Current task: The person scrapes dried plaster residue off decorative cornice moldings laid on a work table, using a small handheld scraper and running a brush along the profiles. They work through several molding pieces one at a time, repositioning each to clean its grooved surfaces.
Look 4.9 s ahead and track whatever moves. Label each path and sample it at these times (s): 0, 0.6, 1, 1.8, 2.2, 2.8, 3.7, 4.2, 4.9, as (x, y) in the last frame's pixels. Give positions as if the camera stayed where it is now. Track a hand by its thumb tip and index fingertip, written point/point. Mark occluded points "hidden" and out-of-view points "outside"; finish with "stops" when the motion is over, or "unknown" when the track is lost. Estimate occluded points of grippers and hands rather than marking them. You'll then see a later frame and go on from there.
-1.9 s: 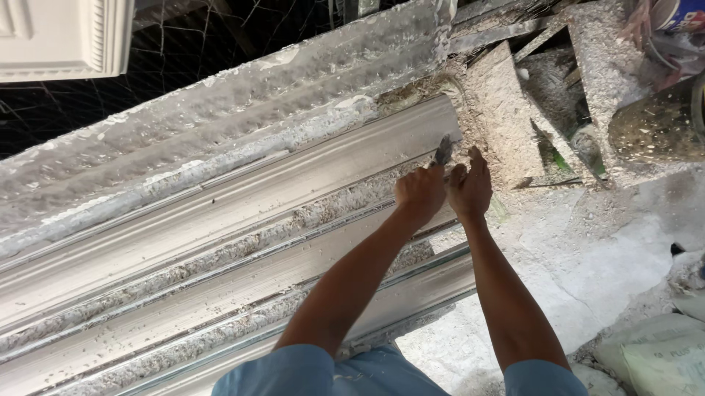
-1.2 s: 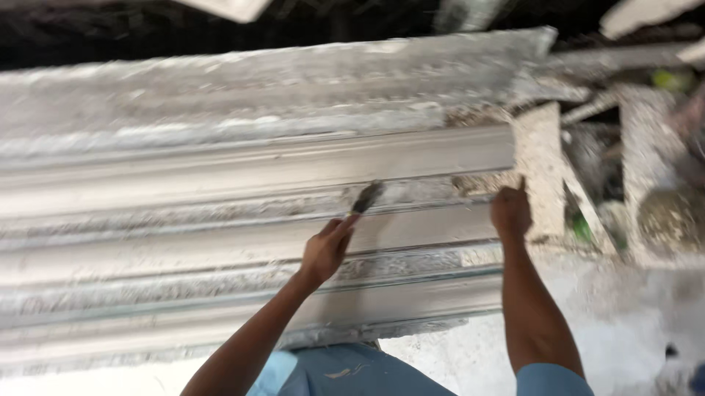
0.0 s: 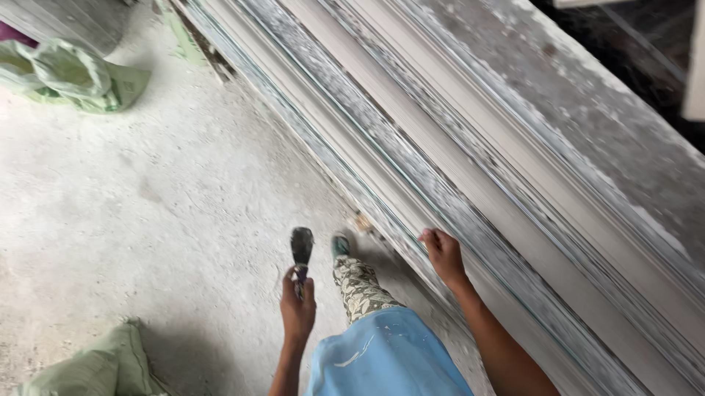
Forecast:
small metal scraper: (301, 260) (249, 117) (290, 10) outside outside outside (389, 89) (416, 110) (479, 169)
left hand: (308, 280)/(297, 268) (254, 133)/(247, 121) (292, 24)/(284, 7) outside outside outside (374, 90)/(381, 96) (403, 112)/(406, 114) (465, 173)/(457, 174)
right hand: (426, 231)/(421, 239) (366, 131)/(363, 138) (361, 84)/(372, 74) (370, 66)/(390, 56) (371, 66)/(391, 56) (380, 113)/(421, 124) (373, 121)/(420, 137) (368, 117)/(413, 135) (448, 238)/(476, 241)

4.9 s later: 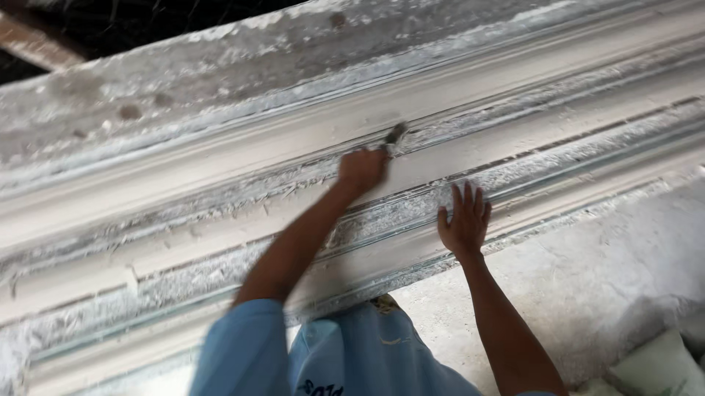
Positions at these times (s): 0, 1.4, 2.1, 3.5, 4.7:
small metal scraper: (389, 141) (530, 90) (630, 74) (646, 57) (672, 49)
left hand: (387, 158)/(381, 162) (520, 108)/(517, 106) (626, 90)/(618, 90) (648, 72)/(643, 66) (673, 63)/(668, 57)
right hand: (440, 204)/(454, 180) (566, 177)/(584, 151) (661, 112)/(679, 88) outside outside

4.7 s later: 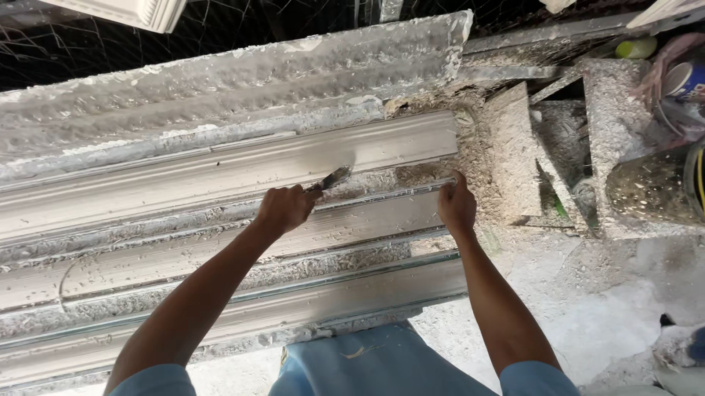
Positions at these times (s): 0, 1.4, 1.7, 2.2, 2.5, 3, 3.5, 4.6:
small metal scraper: (326, 183) (434, 181) (395, 172) (294, 265) (215, 305) outside outside outside
left hand: (320, 200)/(327, 190) (429, 195)/(425, 192) (375, 196)/(387, 186) (294, 289)/(294, 274) (228, 329)/(210, 317) outside outside outside
right hand: (446, 181)/(454, 165) (448, 183)/(448, 192) (452, 182)/(450, 193) (452, 168)/(465, 173) (415, 176)/(422, 160) (146, 318)/(161, 314) (24, 305)/(57, 298) outside

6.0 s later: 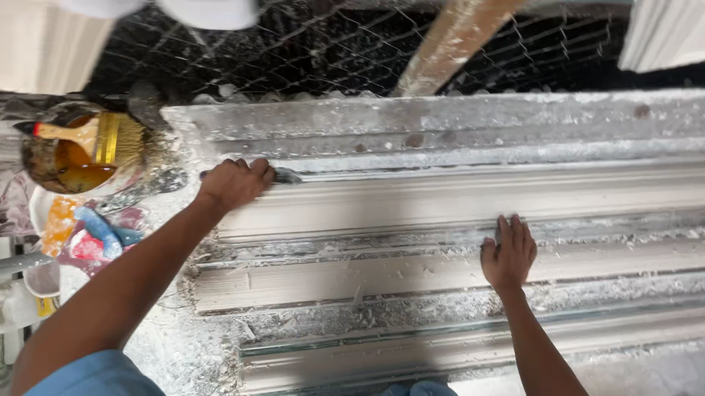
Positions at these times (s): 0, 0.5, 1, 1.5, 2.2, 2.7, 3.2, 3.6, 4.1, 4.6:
small metal scraper: (271, 175) (266, 176) (243, 177) (323, 170) (357, 172) (389, 164) (424, 161) (471, 161) (503, 162) (586, 152)
left hand: (255, 179)/(264, 167) (243, 181)/(251, 167) (232, 192)/(245, 170) (311, 175)/(315, 169) (347, 175)/(354, 168) (395, 173)/(393, 163) (423, 166)/(431, 155) (471, 166)/(471, 157) (500, 169)/(494, 162) (584, 155)/(578, 150)
right hand: (491, 239)/(503, 215) (488, 244)/(496, 222) (489, 243)/(496, 220) (489, 244)/(496, 222) (485, 245)/(492, 222) (469, 241)/(482, 219) (583, 224)/(596, 201) (615, 224)/(627, 203) (614, 231)/(624, 207) (603, 228)/(619, 206)

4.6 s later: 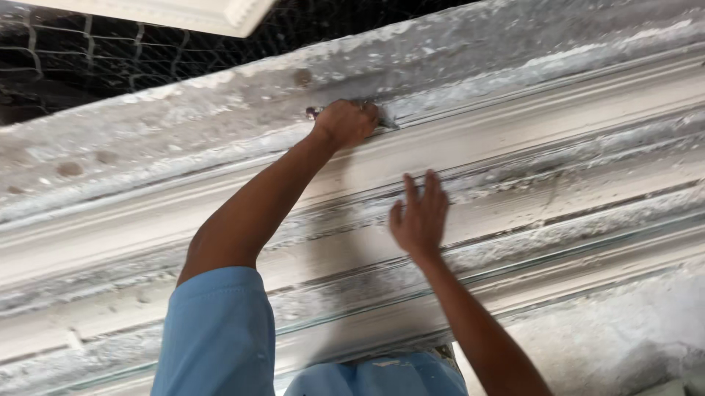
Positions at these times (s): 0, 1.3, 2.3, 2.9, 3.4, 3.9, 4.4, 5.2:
small metal scraper: (372, 118) (356, 126) (396, 117) (407, 124) (392, 144) (392, 124) (436, 111) (441, 110)
left hand: (368, 122)/(366, 117) (355, 131)/(371, 121) (393, 123)/(409, 115) (411, 126)/(410, 121) (394, 146)/(381, 150) (410, 129)/(407, 113) (440, 121)/(426, 110) (430, 115)/(436, 107)
right hand: (397, 201)/(408, 174) (581, 149)/(597, 124) (580, 154)/(597, 127) (580, 118)/(592, 87) (579, 80)/(582, 58) (636, 136)/(645, 110) stops

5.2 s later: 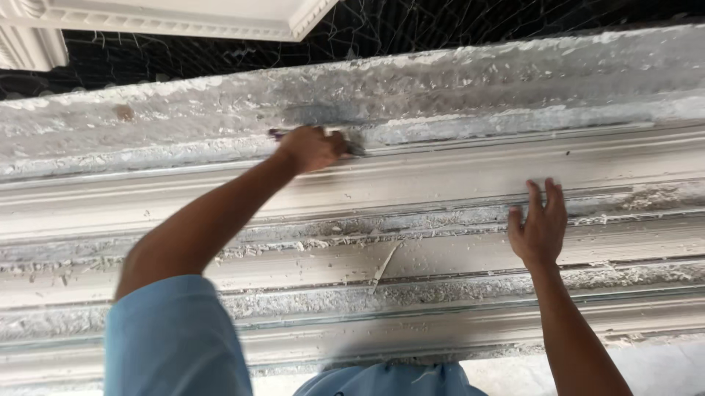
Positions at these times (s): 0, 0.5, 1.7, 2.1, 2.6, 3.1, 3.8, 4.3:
small metal scraper: (339, 145) (383, 139) (438, 139) (511, 123) (562, 116) (595, 107) (548, 158) (573, 132)
long white plaster cornice molding: (319, 187) (319, 187) (319, 187) (319, 187) (319, 187) (319, 187) (456, 187) (472, 187)
left hand: (327, 149)/(336, 141) (382, 151)/(368, 143) (433, 144)/(431, 137) (511, 134)/(501, 132) (568, 127)/(556, 121) (610, 113)/(597, 107) (542, 178)/(537, 156) (539, 142)/(570, 131)
right hand: (514, 208)/(530, 183) (516, 207)/(531, 181) (507, 212)/(523, 186) (490, 211)/(508, 182) outside outside outside outside

